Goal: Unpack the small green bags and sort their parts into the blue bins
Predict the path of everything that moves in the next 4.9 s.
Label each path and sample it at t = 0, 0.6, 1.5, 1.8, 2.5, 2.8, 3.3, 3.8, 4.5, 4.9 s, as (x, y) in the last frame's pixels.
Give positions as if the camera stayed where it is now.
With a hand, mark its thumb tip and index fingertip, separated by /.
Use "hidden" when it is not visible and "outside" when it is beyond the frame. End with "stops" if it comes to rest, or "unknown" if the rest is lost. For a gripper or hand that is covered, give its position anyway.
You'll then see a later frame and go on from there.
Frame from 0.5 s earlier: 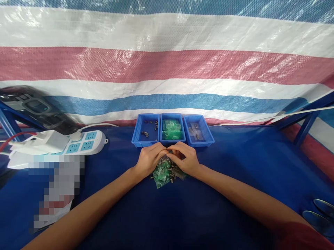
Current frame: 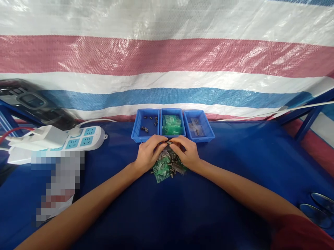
right hand: (172, 145)/(169, 142) (173, 143)/(169, 144) (173, 144)/(170, 144) (173, 144)/(171, 148) (170, 147)/(166, 143) (167, 151)/(166, 146) (172, 145)/(168, 144) stops

